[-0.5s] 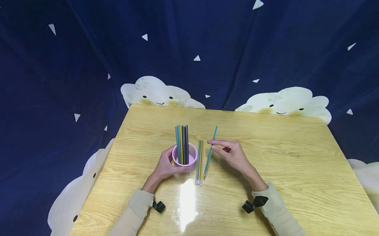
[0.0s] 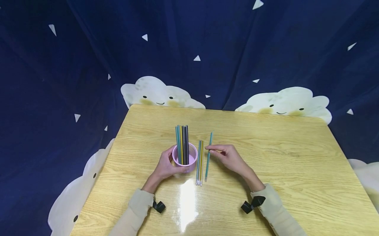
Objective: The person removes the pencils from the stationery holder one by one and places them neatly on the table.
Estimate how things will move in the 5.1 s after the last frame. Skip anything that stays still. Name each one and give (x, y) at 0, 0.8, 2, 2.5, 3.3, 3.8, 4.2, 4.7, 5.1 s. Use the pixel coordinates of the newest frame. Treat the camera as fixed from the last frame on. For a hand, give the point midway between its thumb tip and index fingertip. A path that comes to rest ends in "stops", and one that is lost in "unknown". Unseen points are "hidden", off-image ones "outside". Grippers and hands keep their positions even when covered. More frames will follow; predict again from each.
right hand: (210, 150) (207, 154) (204, 150) (197, 148) (188, 146) (187, 146) (188, 146) stops

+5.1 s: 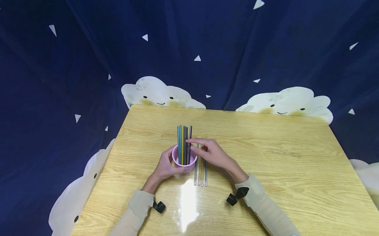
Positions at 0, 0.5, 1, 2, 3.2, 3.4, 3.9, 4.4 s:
dark blue pencil: (190, 145) (192, 144) (193, 142) (201, 135) (213, 151) (212, 156) (211, 160) (211, 161)
right hand: (191, 145) (193, 143) (194, 141) (203, 134) (214, 144) (214, 148) (212, 152) (212, 153)

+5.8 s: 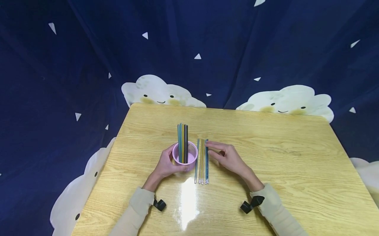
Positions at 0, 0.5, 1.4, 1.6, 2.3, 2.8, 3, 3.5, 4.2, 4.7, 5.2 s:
black pencil: (187, 144) (187, 144) (187, 144) (187, 144) (187, 144) (190, 144) (190, 144) (192, 144) (193, 143) (195, 141) (196, 140)
right hand: (209, 149) (199, 148) (189, 145) (188, 145) (188, 145) (190, 144) (191, 144) (193, 142) (195, 140) (196, 139) (199, 136)

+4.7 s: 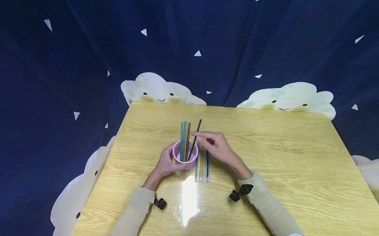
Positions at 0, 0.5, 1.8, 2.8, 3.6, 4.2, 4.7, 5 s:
black pencil: (195, 140) (196, 138) (200, 136) (207, 140) (215, 148) (215, 156) (214, 157) (213, 158)
right hand: (197, 137) (199, 135) (203, 132) (210, 132) (216, 143) (216, 150) stops

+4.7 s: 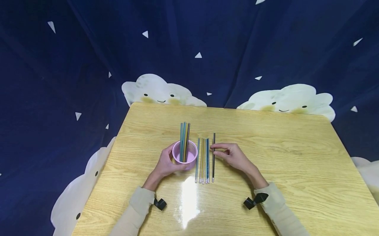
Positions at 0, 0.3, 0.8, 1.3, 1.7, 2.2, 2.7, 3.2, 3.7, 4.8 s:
right hand: (214, 150) (213, 152) (213, 152) (213, 153) (213, 153) (213, 154) (210, 150) (204, 149) (197, 146) (188, 144)

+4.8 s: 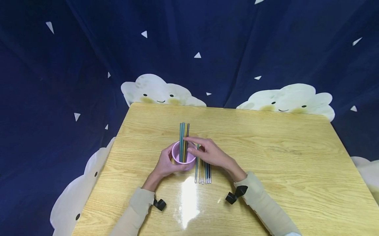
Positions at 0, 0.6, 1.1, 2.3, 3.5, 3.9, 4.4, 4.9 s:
black striped pencil: (187, 143) (189, 142) (190, 141) (196, 137) (203, 134) (208, 135) (214, 145) (217, 152)
right hand: (188, 145) (190, 143) (193, 141) (199, 136) (207, 132) (212, 132) (216, 141) (217, 148)

